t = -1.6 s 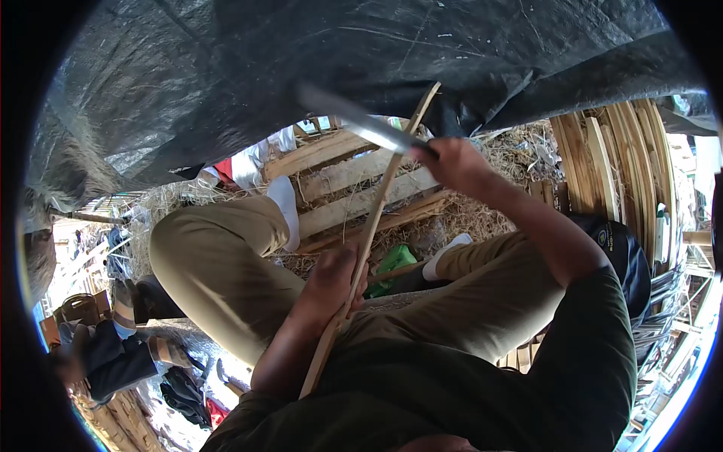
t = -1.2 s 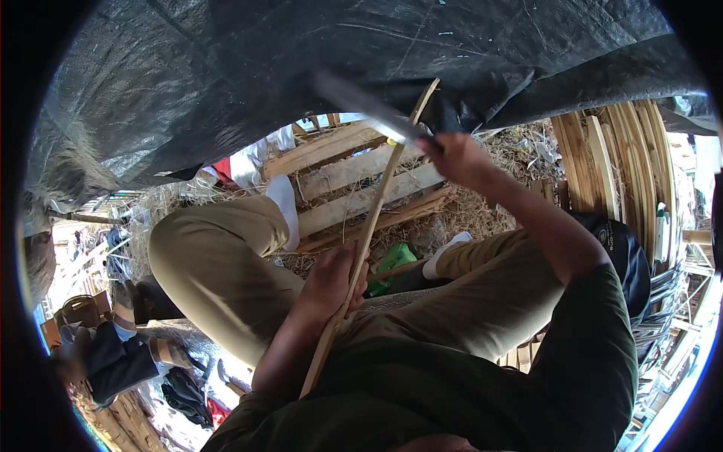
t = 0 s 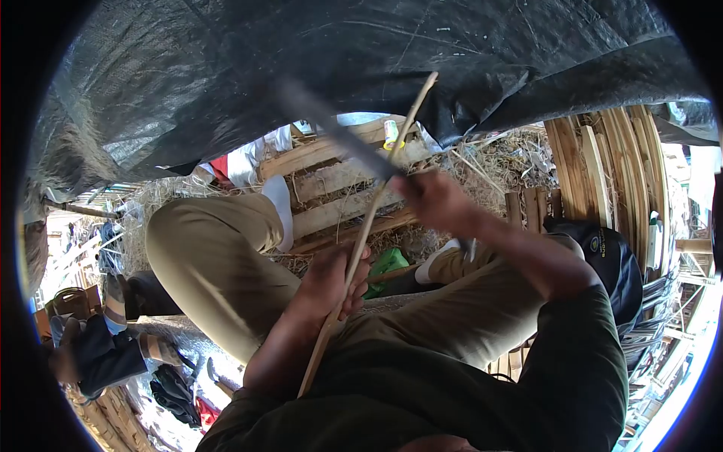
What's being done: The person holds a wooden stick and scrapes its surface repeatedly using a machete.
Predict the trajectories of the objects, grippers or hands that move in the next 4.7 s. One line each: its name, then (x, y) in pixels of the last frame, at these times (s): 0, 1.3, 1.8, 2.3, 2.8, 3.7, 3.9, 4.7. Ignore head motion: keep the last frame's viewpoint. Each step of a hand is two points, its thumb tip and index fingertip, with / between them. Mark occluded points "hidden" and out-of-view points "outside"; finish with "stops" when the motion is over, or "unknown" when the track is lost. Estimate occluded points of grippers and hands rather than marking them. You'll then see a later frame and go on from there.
wooden stick: (364, 233) (358, 236) (362, 234) (374, 246) (384, 245) (366, 248) (369, 247) (361, 241)
machete: (367, 155) (348, 182) (365, 174) (354, 219) (376, 234) (456, 122) (441, 127) (353, 213)
left hand: (358, 248)/(368, 261) (356, 235)/(365, 245) (360, 233)/(368, 243) (372, 240)/(369, 270) (386, 240)/(382, 271) (373, 240)/(376, 247) (373, 242)/(377, 249) (366, 240)/(371, 244)
right hand: (399, 186)/(414, 189) (381, 200)/(399, 211) (388, 198)/(401, 213) (376, 247)/(396, 253) (392, 247)/(425, 282) (468, 151)/(480, 180) (458, 178)/(473, 158) (401, 219)/(407, 212)

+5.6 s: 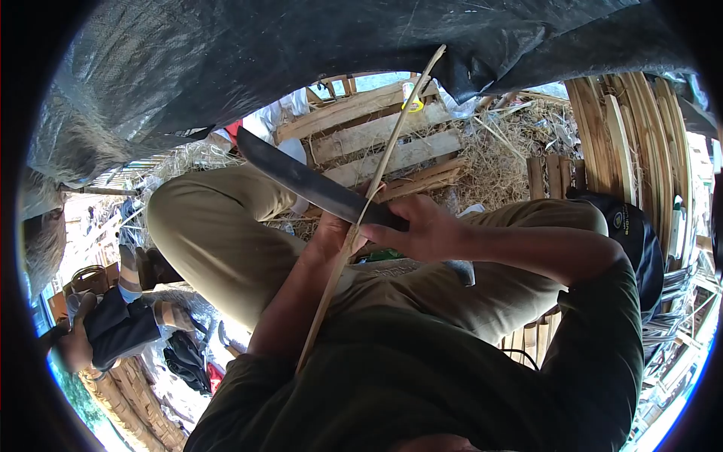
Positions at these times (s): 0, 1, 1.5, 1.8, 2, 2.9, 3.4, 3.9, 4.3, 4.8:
wooden stick: (365, 209) (372, 206) (366, 205) (364, 206) (368, 202) (370, 190) (364, 181) (360, 177) stops
machete: (339, 201) (347, 206) (374, 139) (380, 132) (383, 134) (370, 120) (401, 93) (359, 126) (365, 116) (381, 94)
left hand: (357, 198)/(385, 183) (367, 184)/(389, 184) (373, 185)/(379, 191) (369, 186)/(376, 192) (374, 187)/(382, 197) (365, 190)/(369, 211) (359, 180)/(364, 204) (358, 185)/(359, 203) stops
right hand: (368, 234)/(384, 234) (376, 214)/(382, 261) (426, 178)/(448, 178) (440, 163)/(458, 158) (433, 154)/(445, 150) (401, 130)/(427, 141) (420, 107)/(441, 123) (393, 143)/(414, 149) (394, 142)/(415, 145) (408, 115)/(430, 128)

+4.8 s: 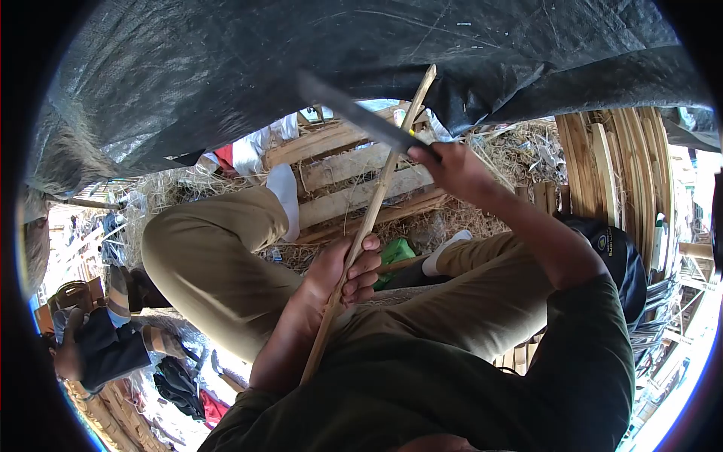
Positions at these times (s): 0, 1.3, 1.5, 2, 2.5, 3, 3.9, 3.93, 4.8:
wooden stick: (368, 224) (372, 224) (371, 223) (368, 220) (370, 226) (375, 221) (376, 219) (376, 220) (387, 230)
machete: (386, 133) (369, 166) (391, 124) (396, 124) (353, 168) (378, 134) (371, 156) (357, 182) (377, 192)
left hand: (365, 233)/(367, 248) (365, 236)/(369, 255) (363, 234)/(367, 252) (360, 233)/(365, 248) (366, 237)/(371, 250) (366, 238)/(374, 245) (367, 236)/(385, 235) (368, 237)/(386, 235) (379, 238)/(399, 239)
right hand: (414, 158)/(432, 169) (407, 189)/(426, 182) (423, 143)/(438, 151) (420, 148)/(434, 160) (396, 188)/(413, 188) (416, 161)/(431, 163) (404, 186)/(414, 193) (403, 190)/(413, 196) (401, 224)/(414, 227)

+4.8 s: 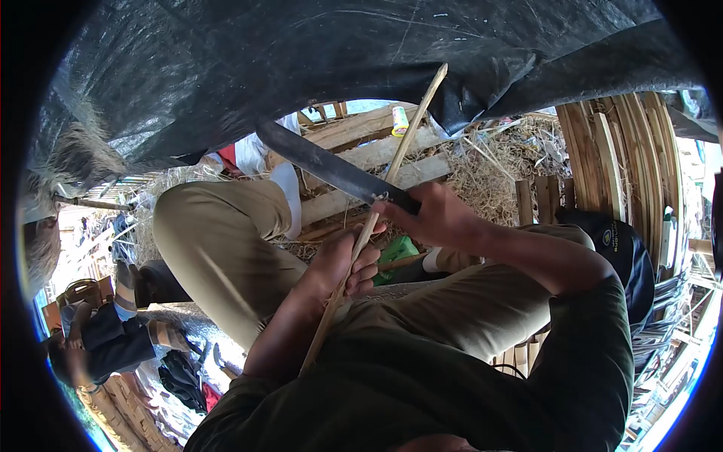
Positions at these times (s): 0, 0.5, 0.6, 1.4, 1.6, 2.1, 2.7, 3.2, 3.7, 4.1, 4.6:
wooden stick: (372, 220) (378, 225) (378, 224) (354, 241) (354, 236) (350, 239) (356, 264) (334, 292) (353, 288) (352, 284) (353, 267)
machete: (359, 183) (375, 197) (378, 199) (366, 220) (365, 224) (388, 189) (403, 202) (401, 208) (433, 182) (453, 154) (409, 192)
left hand: (363, 228)/(385, 230) (373, 232)/(395, 233) (374, 228)/(398, 233) (363, 207)/(369, 230) (355, 198)/(363, 224) (355, 210)/(363, 226) (341, 270)/(351, 289) (323, 296)/(331, 319) (363, 252)/(366, 270) (372, 227)/(373, 244) (365, 230)/(374, 235)
right hand: (381, 214)/(399, 218) (389, 212)/(392, 239) (392, 210)/(396, 246) (377, 235)/(414, 264) (380, 240)/(415, 269) (400, 207)/(427, 237) (399, 211)/(431, 238) (397, 218)/(426, 239) (429, 186)/(441, 207) (451, 158)/(462, 178) (427, 202)/(433, 211)

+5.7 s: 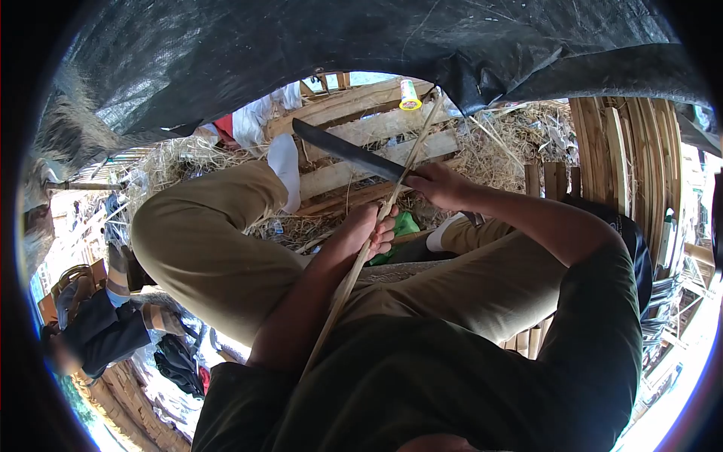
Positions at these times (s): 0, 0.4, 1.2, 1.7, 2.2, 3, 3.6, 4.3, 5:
wooden stick: (371, 237) (375, 242) (374, 241) (376, 243) (366, 233) (357, 223) (343, 251) (354, 248) (358, 237)
machete: (378, 166) (389, 168) (384, 170) (392, 179) (408, 145) (381, 166) (376, 151) (350, 181) (414, 106)
left hand: (387, 205)/(394, 214) (392, 210)/(400, 217) (393, 202)/(400, 216) (394, 210)/(402, 220) (381, 203)/(390, 208) (372, 188)/(376, 199) (370, 198)/(372, 207) (377, 197)/(379, 213) (376, 208)/(377, 220)
right hand: (405, 177)/(418, 190) (403, 175)/(426, 204) (399, 180)/(418, 209) (405, 179)/(425, 216) (424, 150)/(439, 187) (414, 197)/(418, 182) (427, 170)/(428, 161) (396, 189)/(432, 194) (443, 123)/(474, 144)

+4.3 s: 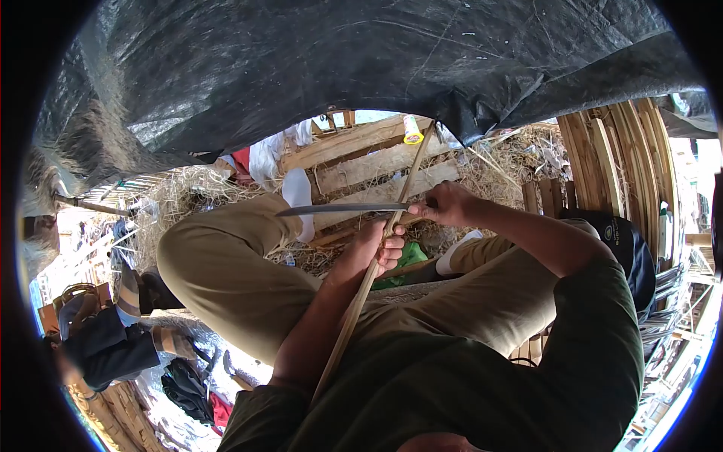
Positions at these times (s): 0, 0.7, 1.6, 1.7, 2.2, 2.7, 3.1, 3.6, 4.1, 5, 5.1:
wooden stick: (374, 264) (379, 254) (367, 246) (367, 245) (365, 246) (367, 247) (371, 247) (373, 250) (371, 248) (374, 253) (375, 253)
machete: (367, 207) (419, 139) (398, 154) (398, 154) (394, 164) (380, 191) (391, 181) (392, 175) (396, 174) (445, 130) (441, 132)
left hand: (394, 218)/(396, 232) (393, 227)/(395, 238) (381, 220)/(383, 229) (380, 218)/(382, 229) (379, 223)/(378, 230) (381, 222)/(381, 231) (383, 224)/(384, 236) (384, 234)/(385, 245) (381, 229)/(383, 240) (385, 238)/(384, 245) (384, 239)/(384, 246)
right hand: (409, 211)/(440, 215) (446, 152)/(473, 169) (432, 168)/(459, 177) (432, 167)/(462, 180) (423, 175)/(453, 187) (417, 193)/(444, 187) (426, 182)/(448, 178) (428, 182)/(452, 177) (428, 181)/(455, 181) (455, 145)/(477, 153) (454, 149)/(478, 159)

